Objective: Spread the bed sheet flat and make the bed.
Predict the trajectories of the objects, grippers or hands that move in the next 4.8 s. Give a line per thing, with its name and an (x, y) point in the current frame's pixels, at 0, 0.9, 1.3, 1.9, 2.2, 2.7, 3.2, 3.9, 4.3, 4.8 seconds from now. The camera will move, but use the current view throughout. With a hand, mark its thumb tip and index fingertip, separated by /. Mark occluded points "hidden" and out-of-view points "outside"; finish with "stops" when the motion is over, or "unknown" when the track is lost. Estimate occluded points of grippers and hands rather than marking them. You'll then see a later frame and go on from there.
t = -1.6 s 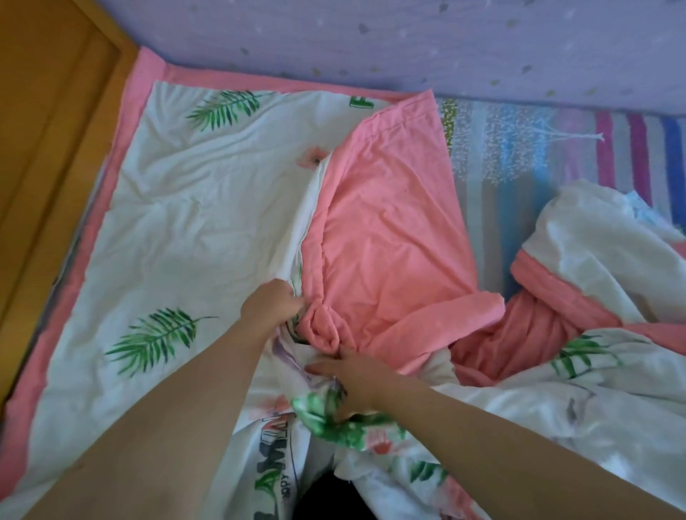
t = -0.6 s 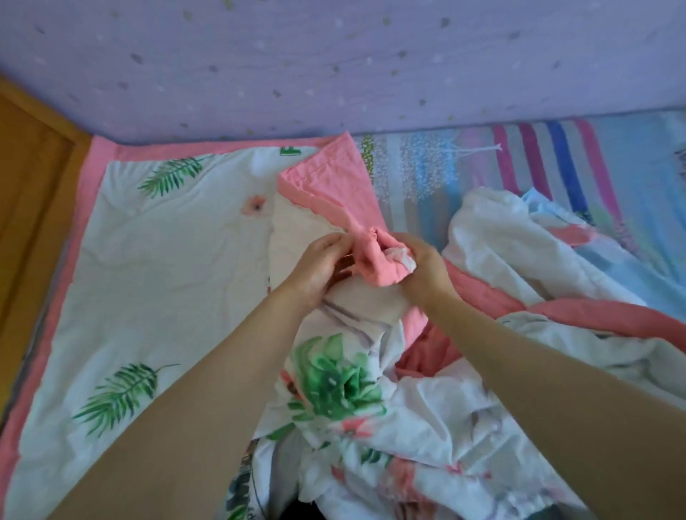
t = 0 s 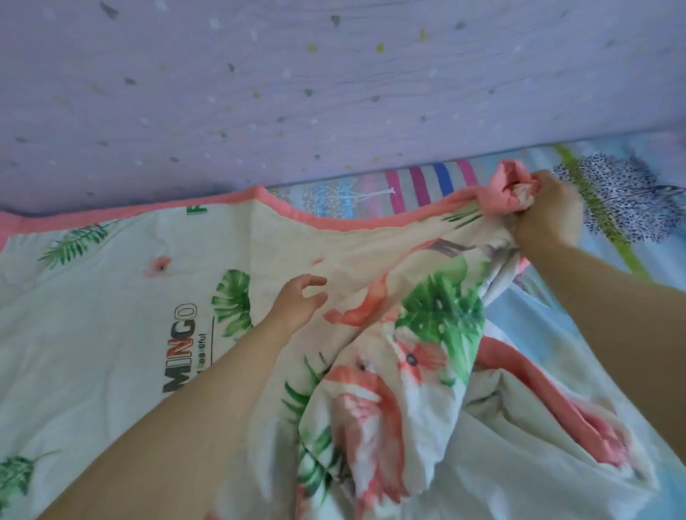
white flamingo-print sheet with pink trim: (343, 365) (319, 324) (324, 310) (316, 298) (310, 297) (309, 261) (311, 257) (313, 259) (307, 259) (282, 291)
left hand: (323, 293)/(326, 281) (296, 282)/(298, 252) (302, 296)/(307, 234) (304, 292)/(308, 233) (304, 272)/(306, 228) (293, 174)/(295, 175) (329, 216)/(320, 173) (327, 204)/(332, 184) (301, 236)/(299, 214) (283, 284)/(279, 237)
right hand: (515, 211)/(525, 189) (361, 258)/(358, 250) (347, 260)/(357, 221) (352, 249)/(359, 233) (377, 236)/(378, 238) (385, 176)/(380, 177) (344, 218)/(358, 176) (334, 206)/(329, 188) (322, 232)/(328, 198) (325, 216)/(324, 199)

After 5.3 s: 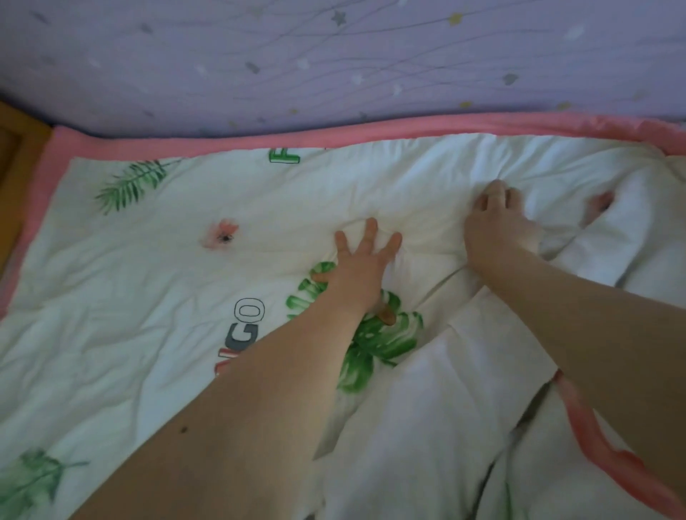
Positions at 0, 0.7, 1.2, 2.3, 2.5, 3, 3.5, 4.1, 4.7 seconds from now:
white flamingo-print sheet with pink trim: (370, 343) (319, 441) outside outside outside outside outside outside outside
left hand: (389, 320)/(396, 232) (321, 399)/(337, 348) outside/(177, 511) outside/(173, 495) outside/(175, 494) outside/(184, 487) outside/(183, 488) outside/(181, 493) outside/(175, 505)
right hand: (488, 223)/(491, 188) (400, 367)/(410, 326) outside/(215, 498) outside/(222, 474) outside/(223, 474) outside/(228, 467) outside/(223, 471) outside/(216, 473) outside

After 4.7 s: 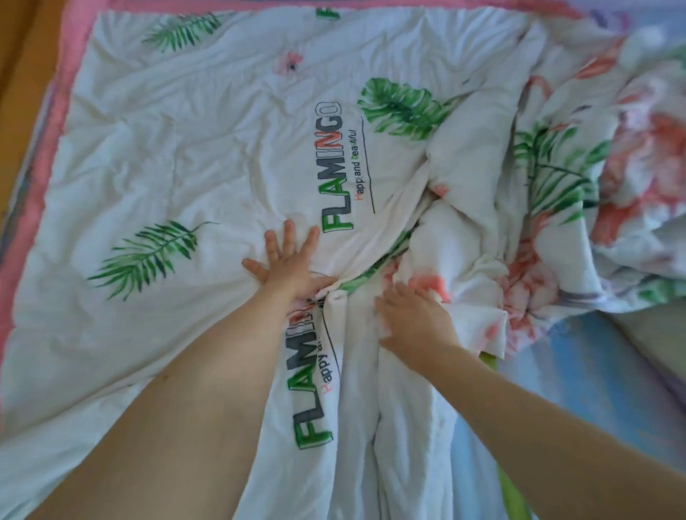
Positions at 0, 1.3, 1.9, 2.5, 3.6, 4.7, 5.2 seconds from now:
white flamingo-print sheet with pink trim: (348, 257) outside outside outside outside outside outside

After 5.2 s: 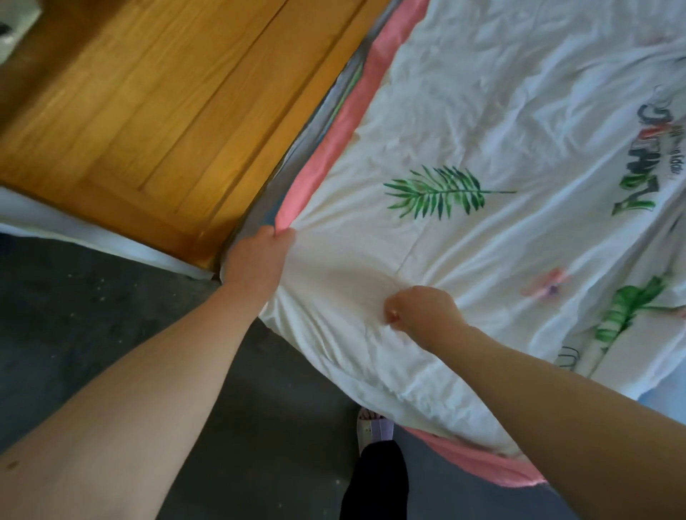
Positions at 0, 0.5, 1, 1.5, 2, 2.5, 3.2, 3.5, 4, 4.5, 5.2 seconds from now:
white flamingo-print sheet with pink trim: (504, 214) (487, 220) (507, 223) (565, 204) (612, 187) (660, 211) outside outside outside outside outside
left hand: (273, 248)/(281, 243) (245, 250)/(251, 240) (309, 254)/(321, 252) (514, 313)/(520, 308) (660, 360)/(652, 311) outside outside outside/(683, 487) outside outside outside
right hand: (394, 316)/(390, 318) (360, 321)/(360, 324) (394, 312)/(383, 293) (643, 365)/(609, 323) outside outside outside outside outside outside outside

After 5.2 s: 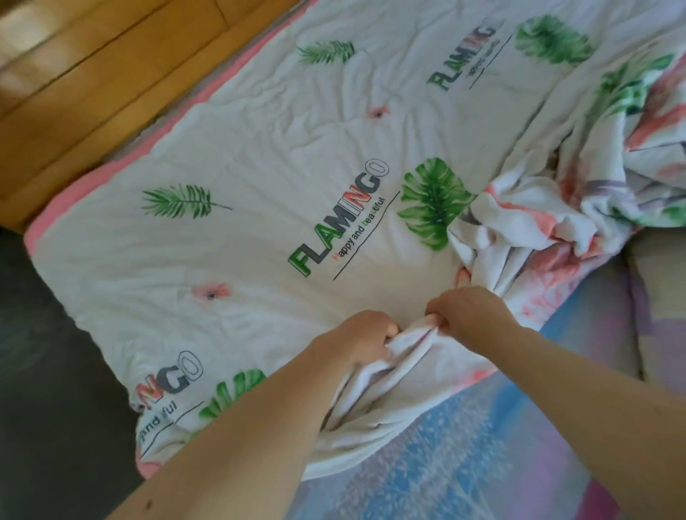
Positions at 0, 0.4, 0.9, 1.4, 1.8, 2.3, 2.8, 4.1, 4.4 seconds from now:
white flamingo-print sheet with pink trim: (354, 204) (360, 211) (335, 220) (412, 221) (412, 221) (352, 186) (351, 179) (450, 123) (450, 123)
left hand: (384, 348)/(382, 347) (389, 354)/(381, 354) (300, 328)/(309, 333) (161, 241)/(189, 241) (126, 172)/(147, 170) (145, 142)/(154, 133) (122, 139)/(135, 141) (329, 158)/(356, 159) (509, 245)/(536, 242)
right hand: (440, 313)/(428, 312) (447, 343)/(419, 298) (371, 334)/(348, 297) (245, 259)/(237, 228) (183, 162)/(199, 140) (154, 120)/(191, 103) (157, 117)/(173, 104) (421, 207)/(409, 186) (655, 349)/(642, 305)

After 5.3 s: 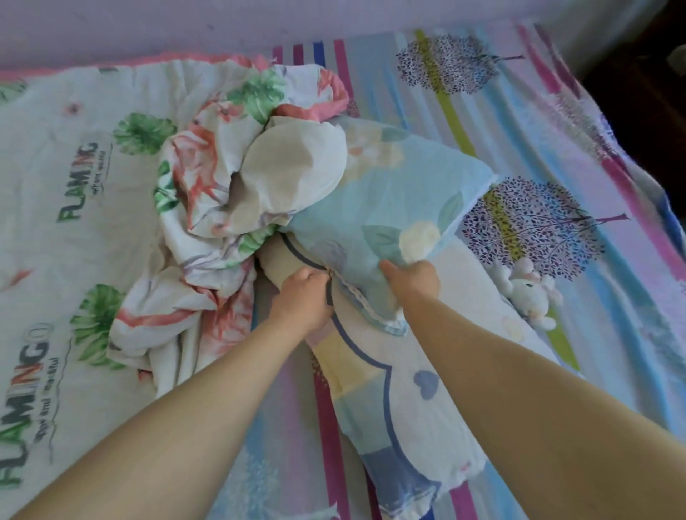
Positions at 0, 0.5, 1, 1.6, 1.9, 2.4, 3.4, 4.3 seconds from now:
light blue floral pillow: (386, 204) (380, 172) (448, 101) hidden hidden hidden hidden outside
left hand: (334, 304)/(331, 277) (297, 292)/(286, 238) (298, 307)/(227, 171) unknown
right hand: (384, 260)/(408, 268) (358, 215)/(371, 224) outside unknown

